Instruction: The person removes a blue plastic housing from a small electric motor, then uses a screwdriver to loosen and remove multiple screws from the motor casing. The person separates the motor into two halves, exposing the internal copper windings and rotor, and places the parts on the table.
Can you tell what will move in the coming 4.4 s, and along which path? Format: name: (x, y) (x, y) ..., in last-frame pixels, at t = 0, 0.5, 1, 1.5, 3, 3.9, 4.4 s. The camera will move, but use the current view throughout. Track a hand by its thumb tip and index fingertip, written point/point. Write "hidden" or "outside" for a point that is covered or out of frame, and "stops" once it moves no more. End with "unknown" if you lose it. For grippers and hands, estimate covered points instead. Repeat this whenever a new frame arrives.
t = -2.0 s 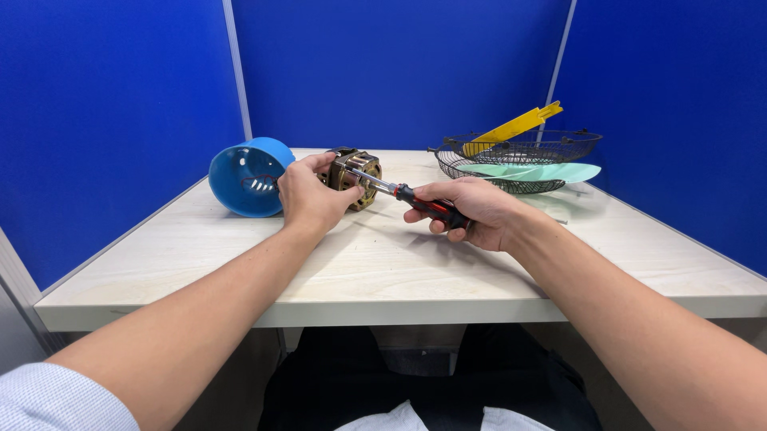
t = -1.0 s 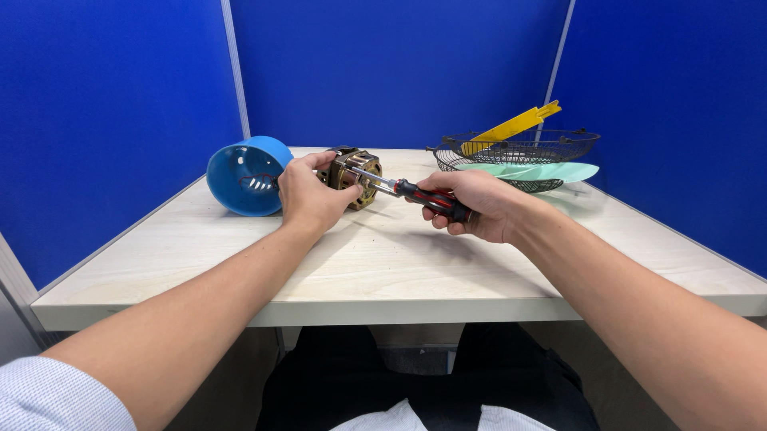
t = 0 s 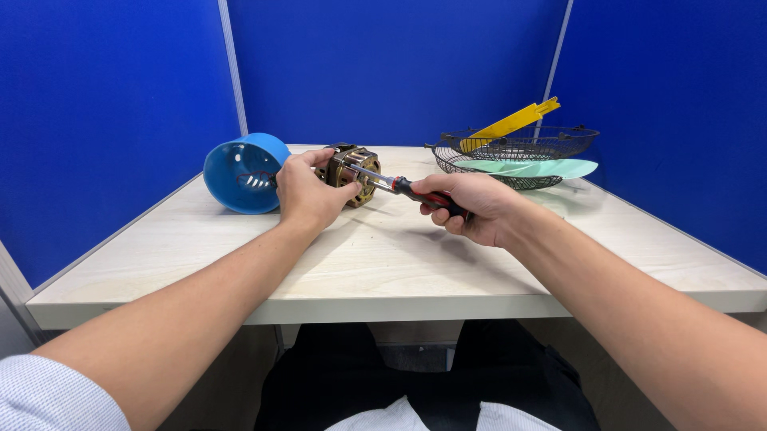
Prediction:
right hand: (412, 182)/(420, 199) (425, 176)/(422, 206) (413, 199)/(403, 178) (424, 173)/(418, 193) (421, 170)/(428, 203) (419, 176)/(420, 203) (410, 197)/(397, 175)

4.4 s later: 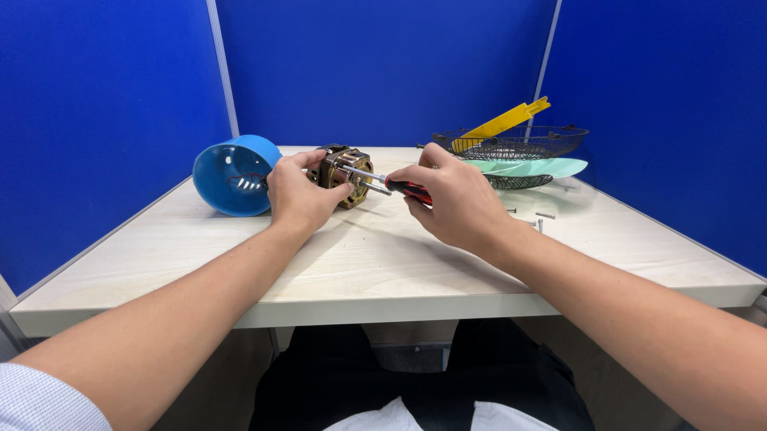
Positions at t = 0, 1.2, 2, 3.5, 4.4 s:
right hand: (404, 199)/(391, 177) (418, 171)/(424, 204) (413, 179)/(419, 205) (401, 183)/(417, 186) (412, 179)/(416, 196)

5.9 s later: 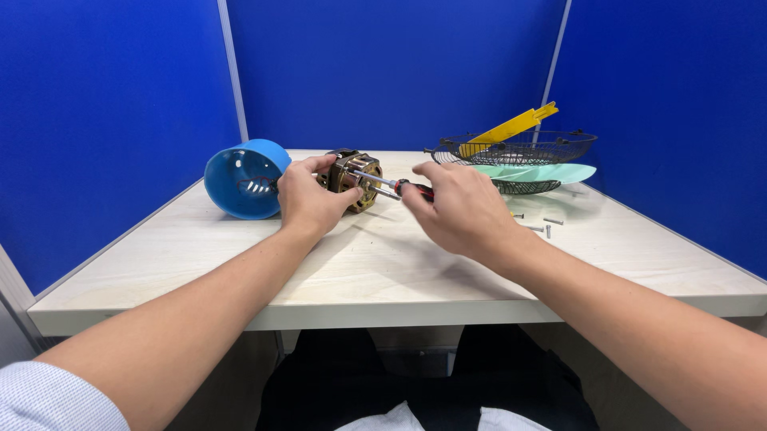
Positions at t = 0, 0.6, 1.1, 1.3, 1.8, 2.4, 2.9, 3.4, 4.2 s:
red and black screwdriver: (405, 188) (397, 191) (408, 194) (406, 190) (410, 198) (412, 192) (437, 172) (390, 137) (377, 132)
right hand: (403, 187)/(417, 174) (416, 207)/(403, 189) (415, 191)/(422, 207) (416, 204)/(403, 181) (425, 189)/(424, 208) (428, 210)/(424, 186) (432, 200)/(440, 194) (371, 183)/(390, 170) (368, 169)/(380, 156)

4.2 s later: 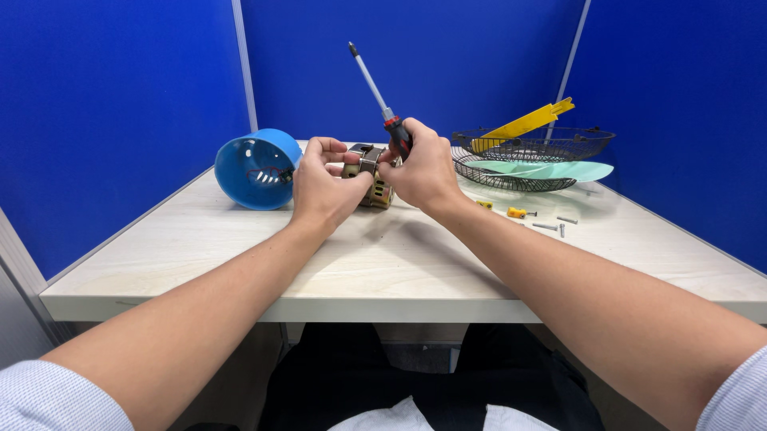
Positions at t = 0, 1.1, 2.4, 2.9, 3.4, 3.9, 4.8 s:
red and black screwdriver: (393, 125) (414, 124) (457, 190) (455, 191) (447, 191) (444, 193) (442, 187)
left hand: (372, 175)/(343, 151) (358, 162)/(345, 150) (357, 161)/(347, 154) (357, 160)/(347, 154) (398, 196)/(358, 151) (386, 189)/(349, 149) (383, 189)/(348, 155)
right hand: (383, 163)/(395, 150) (381, 159)/(405, 156) (466, 194)/(472, 215) (465, 192)/(475, 216) (465, 189)/(449, 196) (475, 187)/(463, 209) (456, 183)/(461, 200)

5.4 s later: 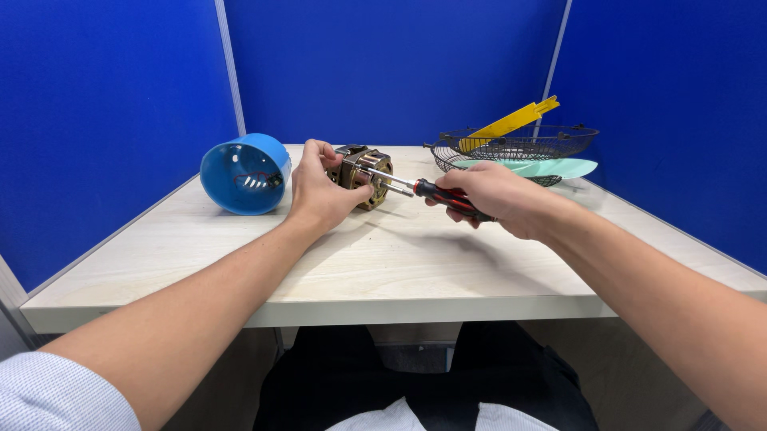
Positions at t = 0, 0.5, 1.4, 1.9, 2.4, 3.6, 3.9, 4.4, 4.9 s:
red and black screwdriver: (427, 188) (427, 183) (426, 187) (425, 191) (448, 154) (377, 146) (383, 146) (387, 147) (388, 151)
left hand: (369, 188)/(334, 157) (369, 188)/(333, 157) (370, 189)/(335, 157) (370, 187)/(334, 156) (376, 190)/(337, 155) (374, 181)/(344, 162) (353, 164)/(340, 156) (352, 162)/(337, 149) (353, 157)/(334, 144)
right hand: (432, 174)/(427, 208) (434, 196)/(432, 172) (434, 194)/(442, 196) (433, 211)/(429, 185) (440, 181)/(449, 187) (377, 167)/(380, 164) stops

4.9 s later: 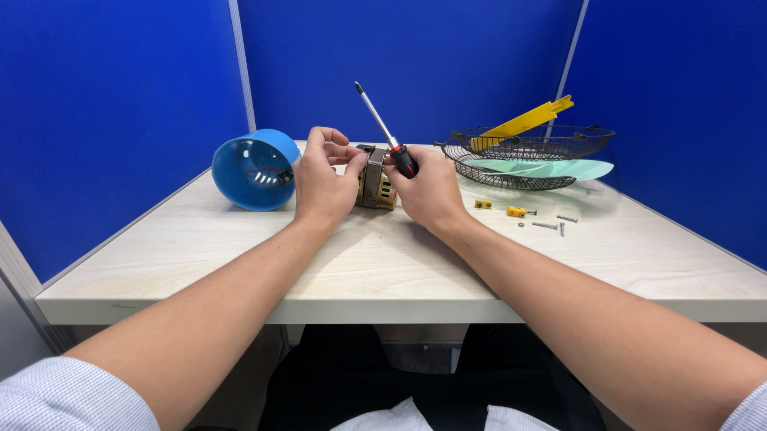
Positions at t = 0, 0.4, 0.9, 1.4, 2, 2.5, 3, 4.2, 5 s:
red and black screwdriver: (398, 150) (398, 150) (399, 150) (410, 152) (515, 177) (573, 188) (563, 193) (404, 132) (587, 189)
long silver screw: hidden hidden hidden (391, 159) (476, 187) (543, 209) (541, 221) (529, 211) (529, 211)
small metal nut: hidden hidden hidden hidden hidden hidden hidden (378, 163) (510, 207)
left hand: (362, 156)/(344, 143) (360, 164)/(348, 151) (359, 160)/(353, 154) (353, 157)/(345, 152) (347, 156)/(336, 151) (347, 155)/(336, 150) (348, 156)/(336, 150) (372, 159)/(352, 159) (355, 157)/(341, 153)
right hand: (388, 167)/(391, 166) (388, 167)/(389, 167) (387, 165)/(390, 166) (397, 168)/(399, 172) (507, 201)/(513, 207) (558, 208)/(564, 208) (555, 216)/(569, 222) (376, 171)/(399, 166) (573, 227)/(592, 227)

